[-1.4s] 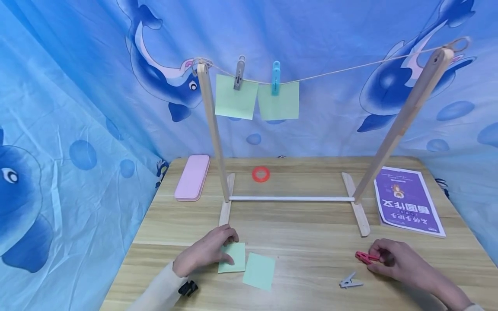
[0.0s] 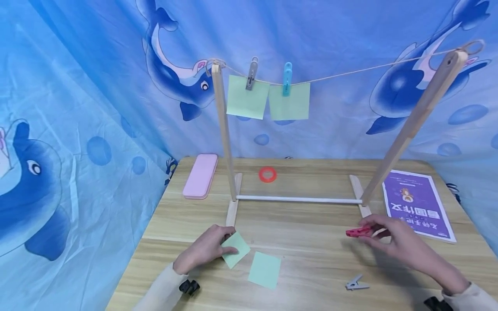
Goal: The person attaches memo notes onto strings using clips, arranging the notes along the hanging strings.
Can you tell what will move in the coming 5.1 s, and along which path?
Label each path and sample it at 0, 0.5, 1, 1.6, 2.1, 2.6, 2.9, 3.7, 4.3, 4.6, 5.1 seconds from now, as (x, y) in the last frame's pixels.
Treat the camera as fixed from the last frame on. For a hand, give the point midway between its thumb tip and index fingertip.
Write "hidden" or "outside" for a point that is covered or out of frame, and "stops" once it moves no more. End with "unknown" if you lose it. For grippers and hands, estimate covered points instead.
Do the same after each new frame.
green memo note: (236, 250) (248, 229) (270, 217) (289, 192) (305, 175) (312, 157) (316, 143) (328, 120) (330, 112) (331, 106) (331, 105)
red clothespin: (359, 232) (360, 212) (357, 187) (351, 159) (347, 132) (345, 100) (344, 84) (340, 60) (334, 71) (334, 74) (336, 79)
left hand: (230, 251) (239, 233) (258, 217) (274, 196) (287, 180) (295, 163) (300, 153) (313, 134) (315, 126) (316, 122) (315, 119)
right hand: (357, 237) (363, 218) (358, 191) (354, 163) (351, 131) (353, 96) (351, 78) (345, 46) (337, 59) (335, 63) (334, 69)

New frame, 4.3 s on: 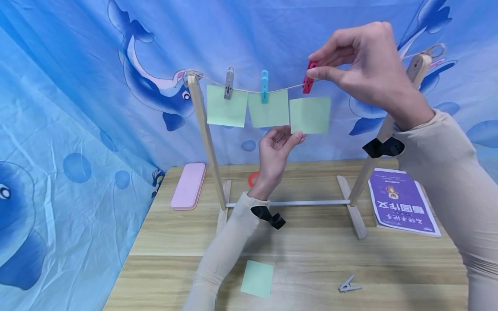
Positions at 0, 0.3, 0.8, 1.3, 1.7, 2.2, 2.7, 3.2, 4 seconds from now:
green memo note: (310, 116) (310, 110) (310, 109) (309, 110) (312, 108) stops
left hand: (295, 131) (297, 127) (295, 124) (294, 126) (292, 132) (290, 156) (284, 190) (268, 220) (255, 261)
right hand: (310, 66) (308, 70) (308, 75) (307, 71) (320, 68) (339, 108) (349, 154) (359, 189) (347, 244)

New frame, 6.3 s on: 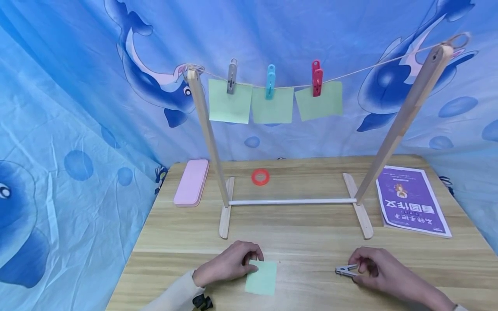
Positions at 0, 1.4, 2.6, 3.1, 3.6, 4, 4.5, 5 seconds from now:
green memo note: (261, 277) (282, 249) (297, 211) (308, 196) (317, 179) (323, 165) (334, 155) (352, 141)
gray clothespin: (346, 271) (354, 233) (356, 195) (359, 179) (361, 159) (373, 128) (389, 89) (397, 52)
left hand: (255, 270) (263, 249) (278, 217) (290, 202) (298, 186) (304, 173) (313, 164) (330, 153)
right hand: (351, 277) (353, 235) (354, 198) (360, 178) (361, 157) (379, 123) (400, 72) (409, 30)

